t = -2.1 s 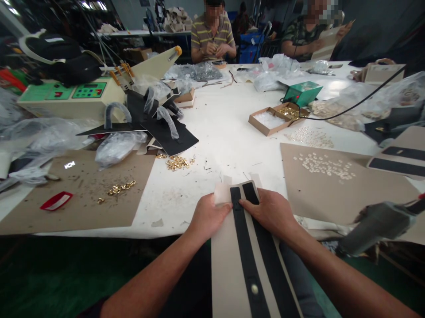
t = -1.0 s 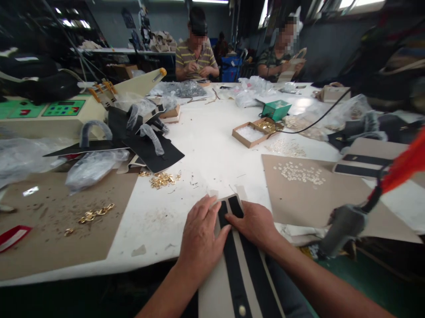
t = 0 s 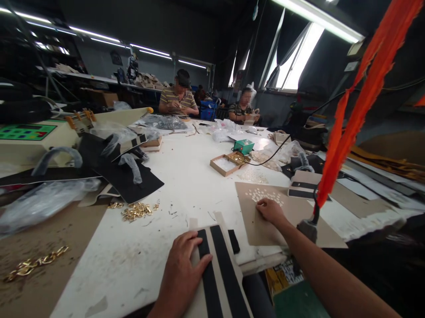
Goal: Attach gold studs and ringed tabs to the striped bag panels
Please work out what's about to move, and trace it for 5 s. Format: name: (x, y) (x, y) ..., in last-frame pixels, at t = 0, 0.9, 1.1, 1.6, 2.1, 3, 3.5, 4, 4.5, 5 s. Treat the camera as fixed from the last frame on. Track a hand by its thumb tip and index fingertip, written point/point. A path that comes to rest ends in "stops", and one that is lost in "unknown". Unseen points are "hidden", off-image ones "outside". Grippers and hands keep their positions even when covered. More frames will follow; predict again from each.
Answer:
beige bag panel with black stripes: (216, 276) (219, 306) (218, 307) (215, 293) (213, 294) (218, 317) outside (218, 316) (215, 310) (213, 307)
gray electric screwdriver: (307, 232) (307, 232) (307, 232) (307, 232) (307, 232) (307, 232) (287, 223) (257, 210) (224, 210) (222, 212)
small metal stud disc: hidden hidden hidden (243, 213) (204, 244) (203, 242) (205, 251) stops
left hand: (205, 253)/(202, 242) (209, 261)/(203, 247) (210, 262)/(203, 247) (209, 260)/(204, 245) stops
right hand: (259, 207)/(257, 206) (258, 212)/(259, 212) (259, 209)/(261, 211) (243, 214)/(242, 216) (206, 245)/(206, 252) (210, 244)/(207, 242) unknown

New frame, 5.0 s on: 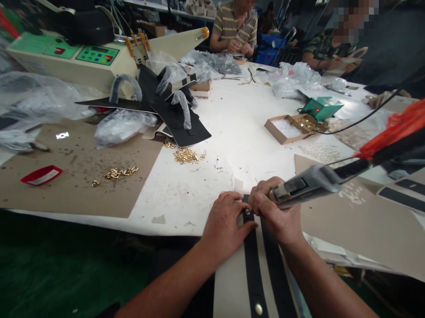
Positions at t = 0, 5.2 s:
beige bag panel with black stripes: (252, 265) (136, 102)
gray electric screwdriver: (305, 186) (384, 263)
left hand: (255, 223)/(252, 209) (106, 267)/(126, 245)
right hand: (254, 194)/(261, 201) (219, 176)/(218, 179)

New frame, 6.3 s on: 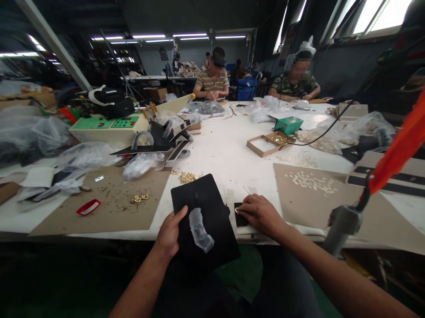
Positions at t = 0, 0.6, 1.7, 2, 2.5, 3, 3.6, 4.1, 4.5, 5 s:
beige bag panel with black stripes: (205, 223) (203, 222) (205, 245) (209, 252) (207, 270) (240, 289) (252, 284) (249, 255) (247, 249) (244, 246)
left hand: (191, 207)/(192, 201) (188, 207)/(193, 202) (189, 224)/(190, 214) (192, 233)/(194, 222) (195, 262)/(196, 251) outside/(224, 269) (240, 247)/(239, 240) (233, 210)/(235, 209) (231, 209)/(233, 208) (231, 208)/(230, 203)
right hand: (239, 212)/(237, 212) (238, 211)/(236, 213) (239, 211)/(241, 213) (240, 211)/(240, 215) (256, 241)/(250, 226) (249, 281)/(243, 288) (254, 246)/(248, 243) unknown

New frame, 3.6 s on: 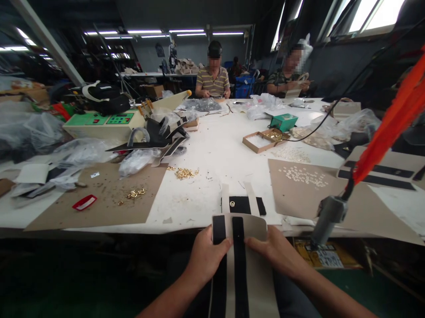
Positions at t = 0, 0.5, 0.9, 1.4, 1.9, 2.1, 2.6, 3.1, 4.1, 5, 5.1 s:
beige bag panel with black stripes: (242, 269) (241, 244) (240, 239) (237, 237) (236, 236) (237, 223) (236, 216) (235, 228) (236, 239) (236, 236) (234, 230)
left hand: (232, 237)/(232, 231) (227, 203)/(229, 202) (225, 202)/(227, 201) (225, 202)/(224, 197) (232, 206)/(232, 199) (229, 204)/(230, 198) (228, 203)/(229, 197) (230, 207)/(231, 199) (233, 210)/(231, 201) (232, 204)/(231, 198) (231, 204)/(231, 197)

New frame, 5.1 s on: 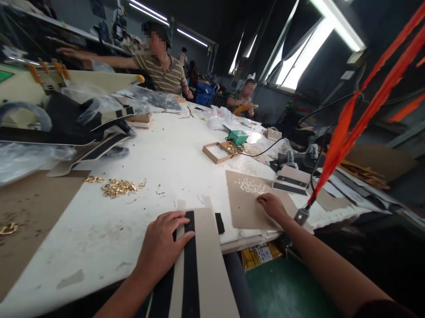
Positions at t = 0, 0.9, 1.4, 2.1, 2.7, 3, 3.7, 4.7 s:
beige bag panel with black stripes: (193, 267) (193, 255) (193, 256) (193, 262) (193, 259) (193, 261) (194, 272) (196, 288)
small metal stud disc: hidden hidden hidden hidden hidden hidden (254, 226) (193, 228)
right hand: (261, 199)/(257, 200) (261, 202)/(257, 203) (261, 207)/(257, 207) (266, 224)/(262, 225) (260, 203)/(257, 206) (259, 204)/(256, 207) (256, 236)/(252, 228) (196, 229)/(194, 234)

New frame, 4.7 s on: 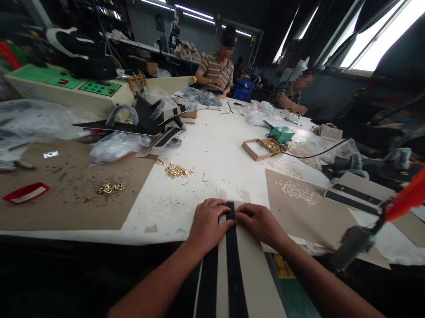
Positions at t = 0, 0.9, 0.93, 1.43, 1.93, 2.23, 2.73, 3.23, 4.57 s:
beige bag panel with black stripes: (236, 265) (235, 264) (235, 265) (233, 257) (235, 263) (233, 258) (234, 256) (233, 256) (235, 260)
gray electric screwdriver: (352, 246) (352, 246) (352, 246) (352, 246) (343, 224) (283, 181) (266, 183) (260, 184) (311, 236)
left hand: (232, 221)/(231, 212) (233, 221)/(232, 209) (233, 221)/(232, 209) (232, 215)/(232, 207) (231, 221)/(232, 211) (233, 222)/(233, 212) (234, 223)/(233, 212) (236, 220)/(233, 212) (198, 265)/(220, 249)
right hand: (237, 215)/(235, 218) (232, 211)/(231, 212) (233, 210)/(231, 212) (346, 251)/(362, 253) (324, 221)/(316, 216) (254, 182)/(258, 191) (237, 188)/(241, 196) (231, 196)/(237, 200) (293, 224)/(292, 233)

